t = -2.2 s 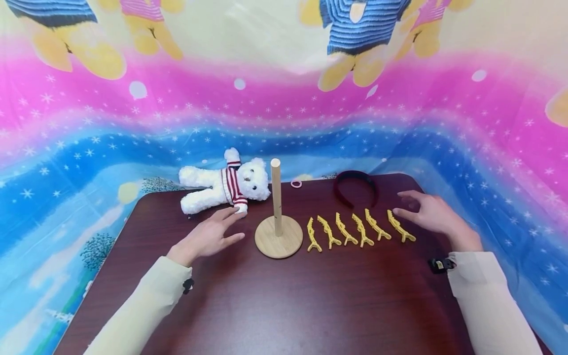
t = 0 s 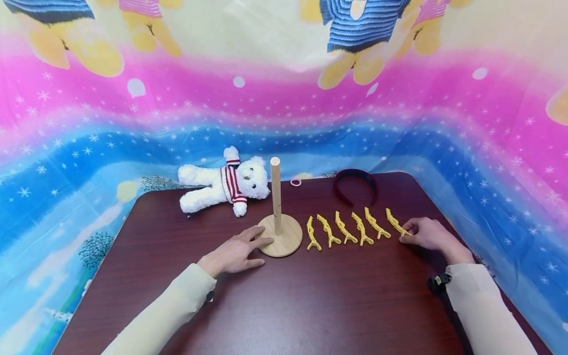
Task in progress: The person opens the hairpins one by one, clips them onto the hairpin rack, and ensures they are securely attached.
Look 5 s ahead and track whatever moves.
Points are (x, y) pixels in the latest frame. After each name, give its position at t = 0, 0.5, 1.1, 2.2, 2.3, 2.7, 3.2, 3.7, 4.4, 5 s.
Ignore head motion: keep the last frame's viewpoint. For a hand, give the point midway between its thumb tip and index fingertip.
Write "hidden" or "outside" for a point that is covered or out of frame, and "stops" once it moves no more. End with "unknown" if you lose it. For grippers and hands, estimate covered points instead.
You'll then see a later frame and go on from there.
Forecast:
yellow hair clip: (398, 226) (397, 224) (394, 219) (370, 213) (368, 213) (355, 215) (338, 217) (320, 222) (305, 228) (294, 228)
right hand: (404, 236) (407, 235) (407, 227) (386, 220) (383, 220) (370, 221) (354, 223) (336, 227) (321, 233) (312, 232)

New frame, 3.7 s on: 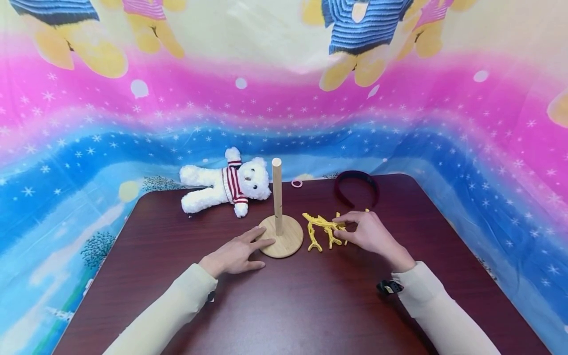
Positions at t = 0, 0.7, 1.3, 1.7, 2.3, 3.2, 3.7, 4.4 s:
yellow hair clip: (321, 223) (306, 229) (295, 228) (290, 227) (282, 224) stops
right hand: (337, 228) (322, 234) (313, 233) (307, 230) (299, 226) stops

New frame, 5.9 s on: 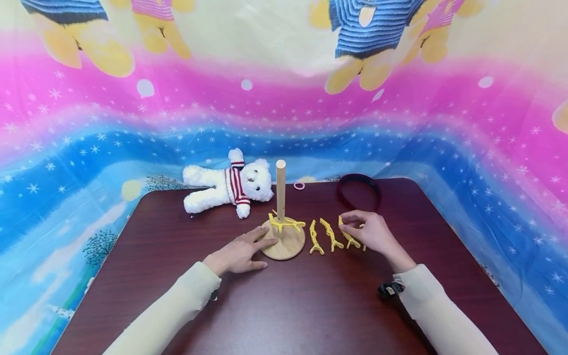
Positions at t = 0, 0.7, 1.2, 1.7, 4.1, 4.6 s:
yellow hair clip: (378, 229) (378, 229) (378, 229) (378, 229) (372, 217) (363, 215)
right hand: (343, 223) (366, 222) (379, 226) (383, 232) (384, 226) (375, 221)

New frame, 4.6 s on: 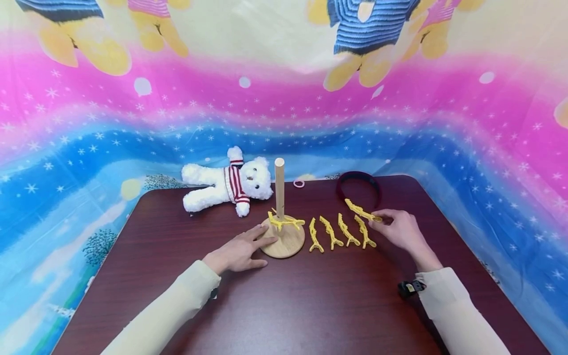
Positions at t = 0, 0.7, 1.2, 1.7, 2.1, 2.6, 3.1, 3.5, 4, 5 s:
yellow hair clip: (362, 213) (343, 212) (329, 212) (317, 215) (304, 218) (293, 217) (285, 215) (281, 215) (284, 213) (286, 213)
right hand: (374, 219) (356, 219) (344, 219) (335, 222) (324, 222) (312, 220) (303, 219) (298, 218) stops

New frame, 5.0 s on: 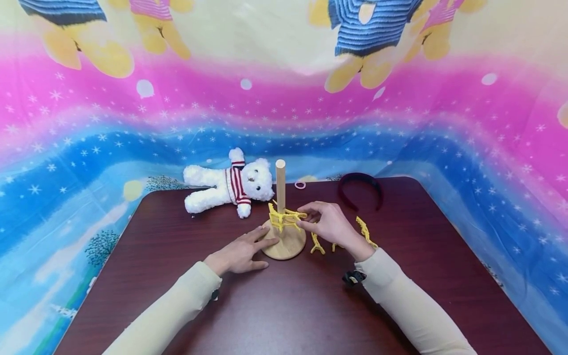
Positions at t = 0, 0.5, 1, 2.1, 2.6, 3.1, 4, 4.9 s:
right hand: (300, 219) (306, 218) (317, 218) (349, 223) (362, 230) (368, 236) (371, 244) (374, 238)

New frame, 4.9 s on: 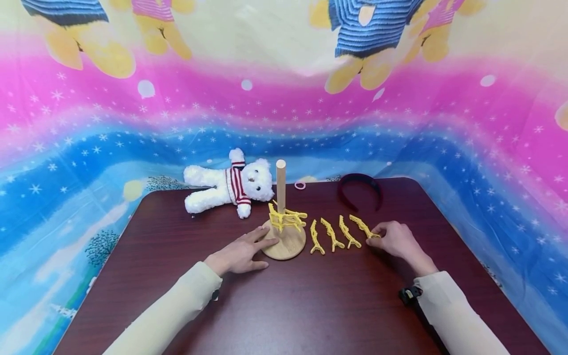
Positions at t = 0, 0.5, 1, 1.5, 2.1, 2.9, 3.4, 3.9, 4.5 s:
yellow hair clip: (365, 229) (359, 221) (351, 215) (338, 211) (322, 205) (304, 206) (293, 206) (287, 205) (284, 203)
right hand: (373, 239) (370, 231) (362, 225) (351, 221) (338, 217) (322, 216) (309, 214) (304, 212) (300, 209)

